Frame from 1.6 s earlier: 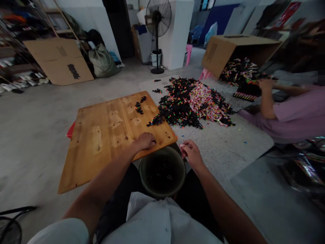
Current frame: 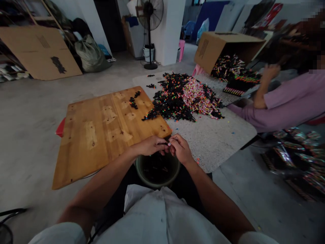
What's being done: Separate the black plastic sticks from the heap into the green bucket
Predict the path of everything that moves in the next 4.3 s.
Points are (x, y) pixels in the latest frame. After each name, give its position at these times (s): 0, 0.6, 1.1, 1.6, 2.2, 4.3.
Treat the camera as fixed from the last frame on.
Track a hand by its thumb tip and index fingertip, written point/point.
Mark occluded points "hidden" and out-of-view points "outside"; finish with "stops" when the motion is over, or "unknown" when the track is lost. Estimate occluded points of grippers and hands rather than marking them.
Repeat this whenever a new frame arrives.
small bunch of black sticks: hidden hidden (153, 117) (149, 123) (159, 130) hidden
pink and white stick: hidden hidden hidden (190, 119) (170, 131) hidden
left hand: (168, 148)/(168, 152) (162, 151)/(159, 150) (153, 118)/(153, 114) (151, 125)/(150, 124) (165, 131)/(166, 133) (151, 116)/(148, 118)
right hand: (170, 139)/(170, 143) (169, 142)/(169, 147) (206, 116)/(207, 112) (188, 121)/(187, 121) (169, 132)/(165, 133) (198, 113)/(198, 116)

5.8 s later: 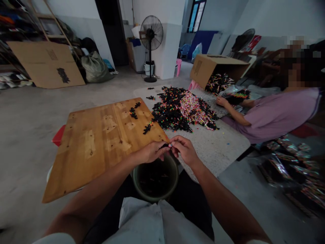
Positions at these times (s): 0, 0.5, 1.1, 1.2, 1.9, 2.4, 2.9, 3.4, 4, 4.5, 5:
pink and white stick: (171, 145) (173, 145) (173, 145) (173, 146) (179, 138) (172, 146) (174, 146) (171, 148) hidden hidden hidden
bunch of black sticks with colored tips: (147, 128) (147, 128) (147, 128) (147, 128) (147, 128) (147, 128) (147, 128) (147, 128) (150, 125) (147, 129) (143, 135)
left hand: (170, 149)/(169, 153) (172, 150)/(172, 154) (172, 150)/(172, 154) (173, 150)/(172, 154) (170, 151)/(171, 154) (168, 145)/(168, 150) (169, 147)/(170, 150) (170, 150)/(170, 155) (150, 131)/(149, 131) (149, 133)/(146, 132) (145, 128)/(145, 130)
right hand: (171, 143)/(171, 144) (173, 142)/(173, 144) (173, 144)/(173, 146) (173, 145)/(173, 147) (177, 140)/(176, 141) (173, 143)/(172, 145) (174, 143)/(174, 145) (172, 146)/(171, 146) (194, 131)/(192, 132) (196, 119)/(196, 122) (176, 139)/(177, 142)

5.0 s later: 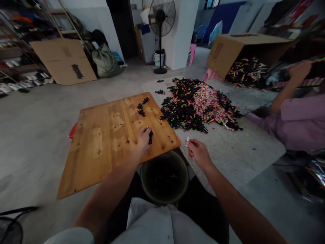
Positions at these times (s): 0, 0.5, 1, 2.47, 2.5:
bunch of black sticks with colored tips: (150, 136) (164, 137) stops
pink and white stick: (188, 141) (169, 155) (172, 154) stops
left hand: (153, 128)/(153, 130) (160, 126)/(159, 129) (159, 127)/(158, 130) (157, 129)/(156, 131) (158, 129)/(156, 131)
right hand: (187, 142)/(188, 145) (169, 155)/(170, 153) stops

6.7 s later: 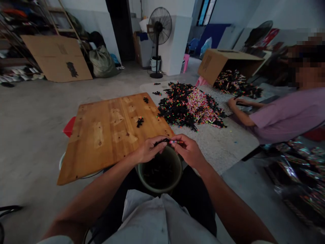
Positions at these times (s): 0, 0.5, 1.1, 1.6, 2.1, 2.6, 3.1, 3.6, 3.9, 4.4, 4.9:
bunch of black sticks with colored tips: (140, 122) (140, 122) (140, 122) (140, 122) (141, 119) (155, 122) (157, 125) (153, 125) (151, 125) hidden hidden
pink and white stick: hidden hidden hidden hidden hidden (178, 132) (164, 141) (162, 142) (160, 144) hidden hidden
left hand: (167, 144)/(170, 143) (168, 149)/(165, 155) (168, 150)/(167, 154) (152, 129)/(152, 129) (146, 122)/(143, 121) (156, 114)/(154, 115) (157, 116)/(156, 116) (154, 117)/(152, 116) (151, 119)/(149, 118) (165, 126)/(166, 127) (189, 129)/(195, 126)
right hand: (171, 144)/(170, 141) (172, 149)/(169, 147) (169, 147)/(167, 146) (195, 130)/(193, 132) (195, 119)/(196, 121) (176, 136)/(176, 135) (166, 145)/(162, 141) (164, 148)/(159, 143) (162, 151)/(158, 144) (176, 158)/(173, 153) (204, 122)/(203, 119)

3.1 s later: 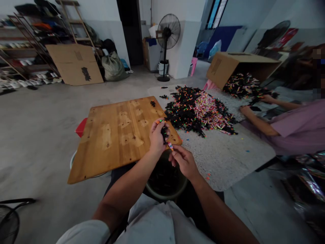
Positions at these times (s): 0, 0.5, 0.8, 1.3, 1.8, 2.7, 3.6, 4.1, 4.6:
bunch of black sticks with colored tips: hidden hidden hidden hidden hidden (182, 135) (175, 133) (172, 131) (175, 132)
pale stick with yellow tip: hidden hidden hidden hidden hidden hidden (183, 145) (192, 141) (186, 144)
left hand: (164, 121)/(163, 121) (161, 122)/(159, 121) (158, 124)/(156, 123) (171, 130)/(173, 132) (197, 134)/(202, 132) (186, 128)/(187, 132) (177, 123)/(178, 128) (172, 121)/(174, 126) (181, 126)/(178, 129)
right hand: (173, 151)/(168, 147) (171, 154)/(166, 149) (169, 157)/(164, 149) (182, 164)/(179, 159) (212, 128)/(211, 125) (211, 135)/(212, 134) (183, 151)/(184, 150) (189, 143)/(189, 143) (185, 145)/(186, 144)

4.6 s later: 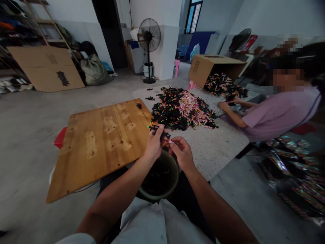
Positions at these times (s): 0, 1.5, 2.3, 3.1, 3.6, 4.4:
small bunch of black sticks: hidden hidden (172, 131) (167, 148) (165, 148) (165, 153)
pink-tipped stick: hidden hidden (190, 142) (176, 146) (174, 148) (173, 154)
left hand: (164, 125)/(162, 129) (174, 129)/(173, 129) (175, 137)/(175, 130) (175, 155)/(173, 154) (173, 157)/(172, 157) (170, 158)/(172, 155)
right hand: (170, 143)/(171, 142) (194, 122)/(194, 120) (188, 141)/(186, 142) (177, 146)/(174, 150) (174, 150)/(171, 151) (172, 155)/(173, 160)

